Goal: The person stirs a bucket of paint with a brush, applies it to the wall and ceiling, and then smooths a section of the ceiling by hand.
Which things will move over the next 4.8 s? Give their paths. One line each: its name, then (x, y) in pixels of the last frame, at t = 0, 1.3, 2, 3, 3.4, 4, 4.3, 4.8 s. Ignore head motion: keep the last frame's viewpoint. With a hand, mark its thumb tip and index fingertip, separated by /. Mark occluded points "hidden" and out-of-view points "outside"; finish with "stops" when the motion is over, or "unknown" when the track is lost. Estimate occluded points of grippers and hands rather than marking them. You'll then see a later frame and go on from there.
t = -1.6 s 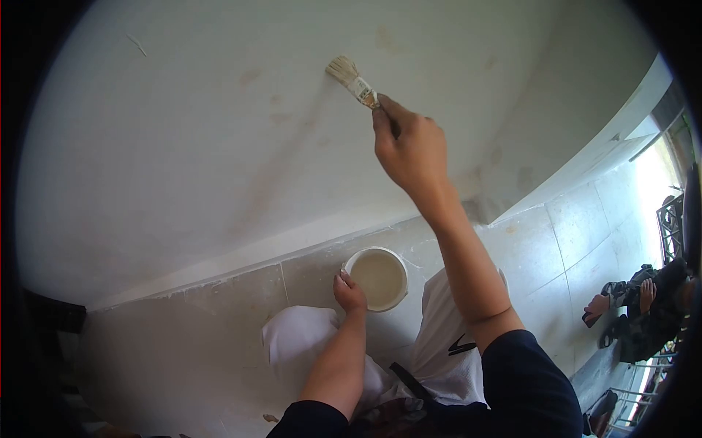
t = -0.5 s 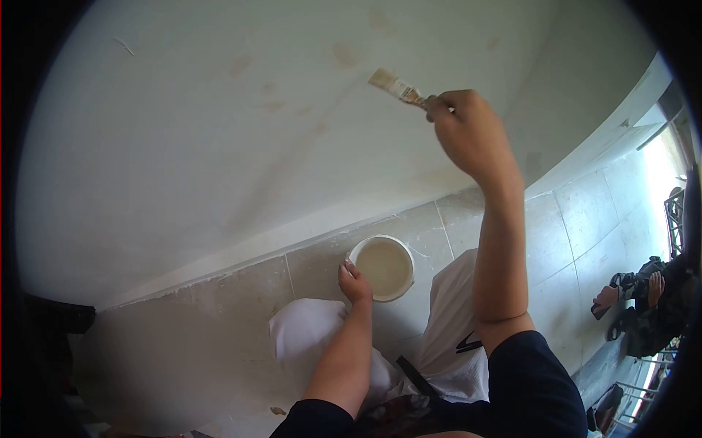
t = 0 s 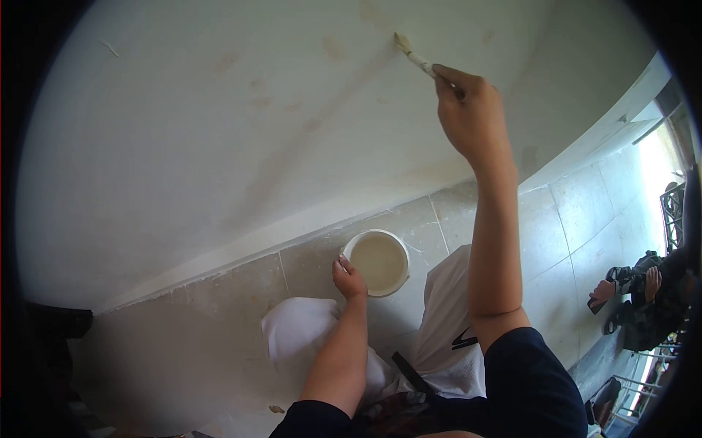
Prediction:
paintbrush with red-tipped handle: (426, 68) (444, 92) (382, 197) (412, 271) (384, 326) (368, 322) (377, 318) (365, 327)
small white paint bucket: (376, 263) (374, 259) (377, 259) (387, 247) (390, 256) (364, 307) (360, 309) (351, 307)
left hand: (341, 257)/(342, 257) (340, 251)/(344, 254) (341, 253)/(345, 255) (357, 232)/(358, 226) (370, 229)/(373, 227) (344, 288)/(343, 283) (338, 300)/(326, 299) (325, 305)/(314, 309)
right hand: (443, 81)/(438, 70) (466, 98)/(455, 90) (393, 191)/(400, 185) (423, 291)/(424, 286) (391, 341)/(395, 341) (373, 337)/(375, 331) (378, 335)/(380, 331) (374, 343)/(376, 335)

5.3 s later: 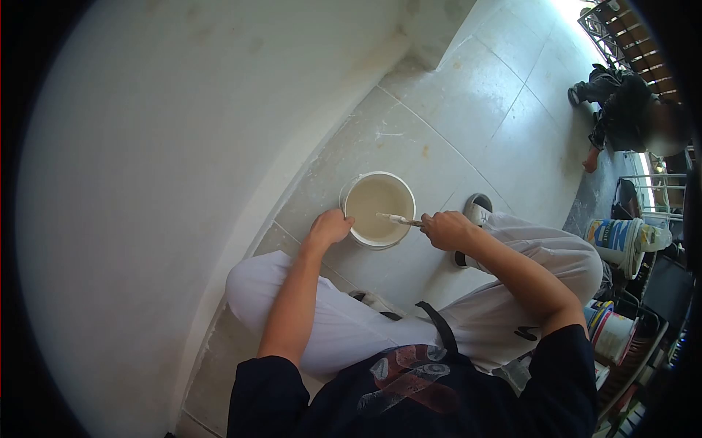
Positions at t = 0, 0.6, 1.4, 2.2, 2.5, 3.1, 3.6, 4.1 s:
paintbrush with red-tipped handle: (406, 221) (373, 197) (414, 184) (415, 70) (414, 58) (406, 54) (412, 50) (406, 46)
small white paint bucket: (378, 210) (386, 190) (395, 186) (405, 157) (404, 152) stops
left hand: (351, 220)/(340, 224) (356, 188)/(350, 195) (370, 171)/(360, 191) (367, 147)/(367, 149) (371, 145)/(370, 149) (372, 146)/(367, 148) (373, 145)/(370, 149) (373, 143)/(372, 151)
right hand: (427, 230)/(433, 228) (382, 202)/(385, 203) (419, 183)/(426, 185) (420, 48)/(430, 57) (434, 48)/(436, 56) (421, 50)/(417, 57) (422, 47)/(418, 55) (416, 42)/(414, 50)

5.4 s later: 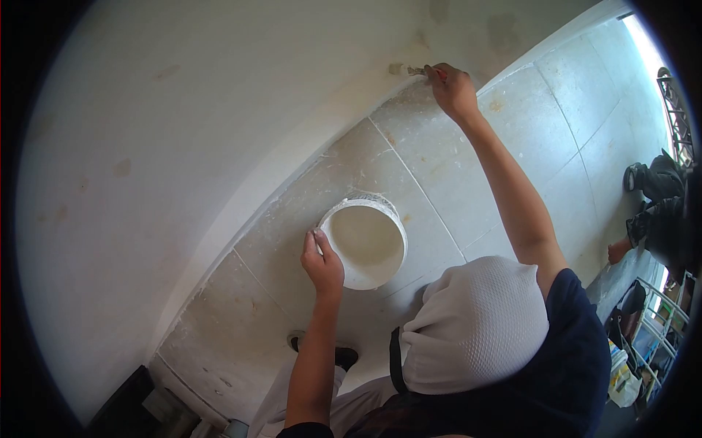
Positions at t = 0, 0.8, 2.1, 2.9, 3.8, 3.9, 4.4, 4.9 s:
paintbrush with red-tipped handle: (417, 71) (407, 80) (402, 86) (372, 82) (359, 83) (368, 84) (368, 84) (274, 213)
small white paint bucket: (362, 242) (361, 242) (362, 243) (358, 244) (302, 269) (303, 265) stops
left hand: (318, 232)/(320, 230) (318, 232)/(321, 232) (319, 232)/(320, 228) (321, 232)/(320, 226) (265, 274)/(260, 266) (264, 271)/(261, 264) (265, 269)/(269, 265) (266, 268)/(270, 263)
right hand: (430, 68)/(431, 71) (415, 82)/(421, 85) (411, 86)/(413, 85) (388, 69)/(396, 78) (355, 43)/(365, 66) (365, 45)/(375, 69) (365, 61)/(372, 76) (261, 197)/(287, 203)

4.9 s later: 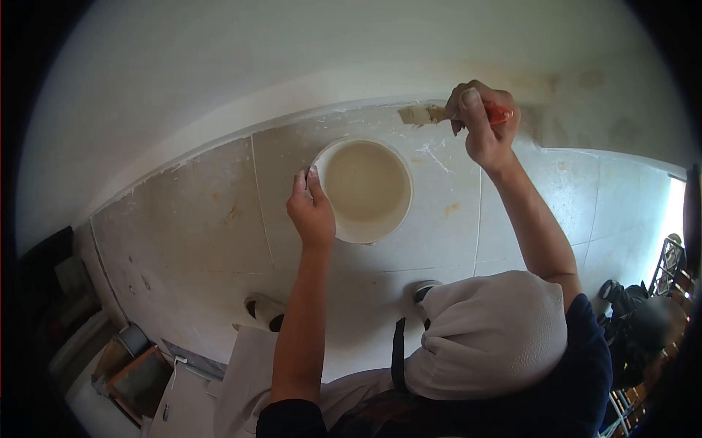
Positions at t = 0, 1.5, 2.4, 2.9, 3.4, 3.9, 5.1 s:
paintbrush with red-tipped handle: (441, 113) (351, 226) (335, 249) (326, 248) (328, 265) (293, 239) (335, 132)
small white paint bucket: (361, 191) (350, 210) (324, 266) (324, 267) (326, 268) (265, 217) (264, 214)
left hand: (312, 171)/(313, 169) (355, 167)/(356, 158) (352, 232)/(350, 222) (353, 233)/(348, 221) (341, 229)/(337, 220) (232, 177)/(234, 180) (228, 170)/(230, 182)
right hand: (464, 87)/(453, 115) (365, 257)/(353, 231) (337, 265)/(341, 261) (330, 271)/(331, 261) (328, 284)/(331, 279) (324, 247)/(316, 238) (347, 153)/(354, 145)

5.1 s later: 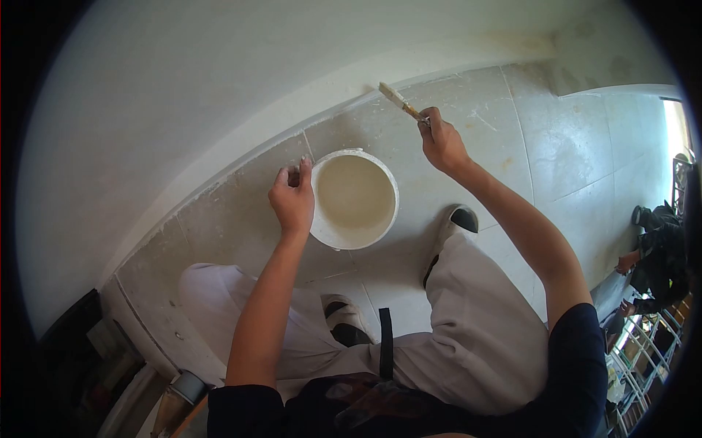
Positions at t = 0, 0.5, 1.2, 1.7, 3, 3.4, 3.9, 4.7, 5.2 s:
paintbrush with red-tipped handle: (405, 106) (402, 108) (412, 100) (401, 101) (440, 132) (464, 159) (440, 108) (538, 320) (440, 214)
right hand: (422, 124)/(426, 115) (419, 124)/(423, 118) (424, 114)/(427, 113) (416, 110)/(416, 115) (450, 142)/(452, 148) (468, 171)/(469, 175) (446, 123)/(440, 138) (548, 377)/(518, 373) (479, 281)/(455, 268)

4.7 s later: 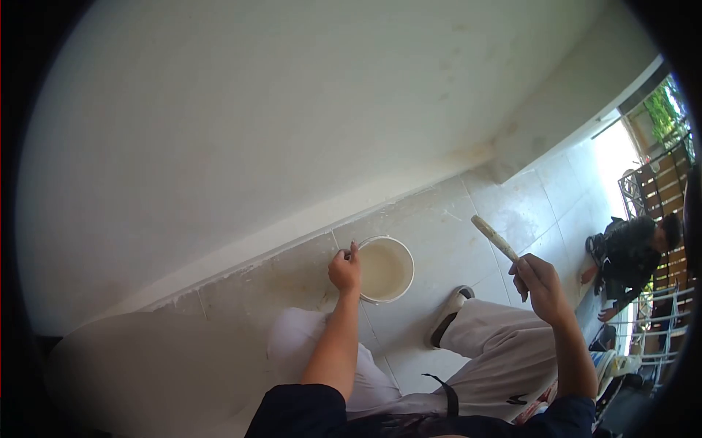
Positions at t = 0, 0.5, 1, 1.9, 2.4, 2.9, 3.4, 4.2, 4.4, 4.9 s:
paintbrush with red-tipped handle: (503, 246) (459, 227) (439, 151) (417, 125) (408, 144) (438, 124) (440, 127) (429, 131) (440, 121) (422, 129)
right hand: (521, 262)/(512, 278) (478, 244)/(467, 251) (446, 167)/(441, 162) (425, 142)/(419, 145) (415, 162)/(410, 166) (441, 140)/(432, 142) (444, 143)/(431, 147) (438, 144)/(427, 148) (444, 138)/(431, 143) (433, 143)/(421, 150)

